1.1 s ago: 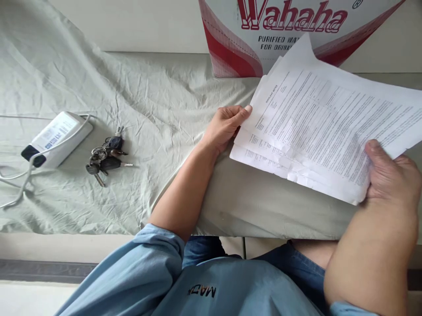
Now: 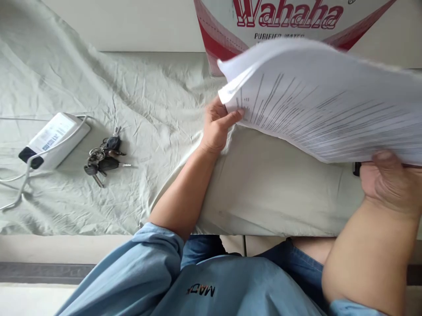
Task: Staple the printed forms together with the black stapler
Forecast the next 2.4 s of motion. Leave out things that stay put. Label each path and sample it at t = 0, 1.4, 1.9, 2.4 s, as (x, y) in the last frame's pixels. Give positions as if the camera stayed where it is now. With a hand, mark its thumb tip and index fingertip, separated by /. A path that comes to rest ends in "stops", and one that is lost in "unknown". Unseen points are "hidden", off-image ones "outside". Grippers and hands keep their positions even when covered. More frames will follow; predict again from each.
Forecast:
stack of white printed forms: (323, 107) (327, 97) (332, 121) (302, 145)
left hand: (239, 110)/(242, 100) (260, 139)/(253, 124) (266, 136)/(259, 126) (266, 134)/(243, 142)
right hand: (358, 173)/(410, 108) (348, 167)/(395, 120) (340, 160)/(379, 117) (339, 150)/(360, 140)

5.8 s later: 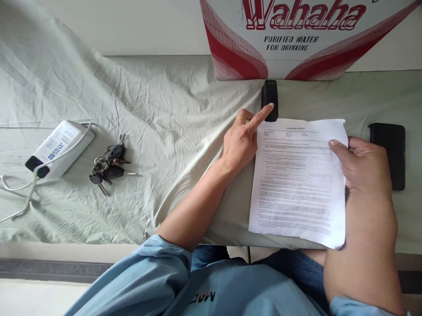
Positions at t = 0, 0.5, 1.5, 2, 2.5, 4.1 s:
stack of white printed forms: (299, 181) (298, 181) (297, 170) (294, 169) stops
left hand: (248, 130)/(268, 108) (250, 132)/(273, 115) (263, 101)/(253, 124) (252, 98)/(263, 112) (253, 94)/(264, 109) (263, 101)/(264, 115)
right hand: (324, 144)/(328, 149) (323, 141)/(328, 146) (338, 139)/(350, 136) (343, 141)/(345, 139) unknown

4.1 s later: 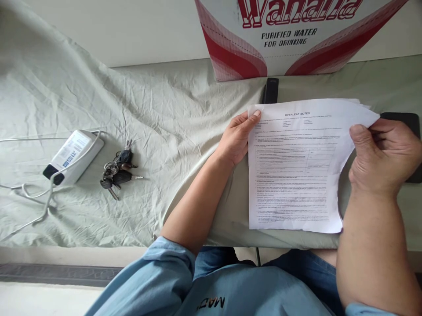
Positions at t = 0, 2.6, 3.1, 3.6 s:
stack of white printed forms: (298, 164) (310, 180) (305, 180) (301, 181)
left hand: (264, 98)/(266, 111) (274, 136)/(265, 139) (247, 128)/(252, 122) (247, 124)/(260, 121)

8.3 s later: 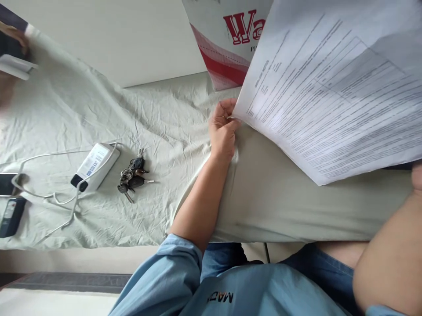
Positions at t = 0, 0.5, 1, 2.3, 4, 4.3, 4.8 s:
stack of white printed forms: (333, 92) (331, 103) (338, 110) (298, 176) (298, 172) (300, 172) (302, 172)
left hand: (243, 115)/(234, 108) (242, 116)/(232, 113) (253, 122)/(243, 124) (252, 124)/(244, 114) (248, 126)/(251, 113) (252, 128)/(259, 124) (253, 129)/(258, 121)

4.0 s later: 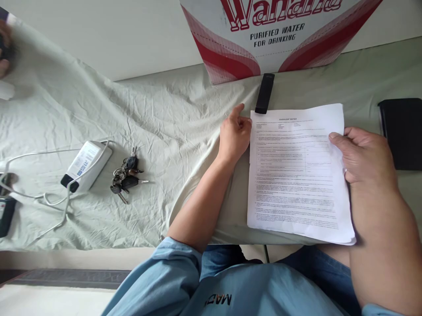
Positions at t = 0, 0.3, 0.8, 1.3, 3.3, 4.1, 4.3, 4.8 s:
stack of white printed forms: (299, 172) (301, 173) (303, 172) (306, 170) (311, 183) (309, 168) (308, 171) (320, 161)
left hand: (247, 123)/(251, 109) (252, 125)/(259, 121) (252, 126)/(258, 118) (253, 126)/(254, 120) (249, 111)/(253, 115) (274, 120)/(259, 129) (266, 108)/(253, 131) (272, 122)/(254, 134)
right hand: (318, 135)/(329, 139) (319, 132)/(331, 138) (319, 132)/(334, 136) (326, 134)/(342, 134) (335, 146)/(341, 131) (338, 139)/(357, 125) (345, 136)/(361, 124) (364, 123)/(380, 119)

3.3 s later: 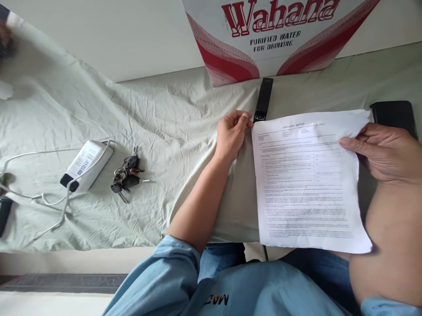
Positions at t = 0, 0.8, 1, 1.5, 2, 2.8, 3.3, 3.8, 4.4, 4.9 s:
stack of white printed forms: (309, 181) (306, 167) (305, 169) (317, 160) (308, 165) (306, 168) (301, 167) stops
left hand: (249, 113)/(253, 116) (273, 120)/(258, 130) (265, 110)/(252, 131) (271, 122)/(254, 134) (269, 110)/(248, 135) (272, 110)/(249, 134) (270, 110)/(248, 136) (270, 105)/(249, 133) stops
right hand: (331, 145)/(336, 132) (334, 138)/(350, 126) (340, 136)/(354, 125) (357, 124)/(372, 120) (347, 129)/(359, 132) (340, 129)/(352, 135) (338, 126)/(352, 126) (340, 125)/(353, 127) (339, 129)/(356, 129) (337, 127)/(353, 126)

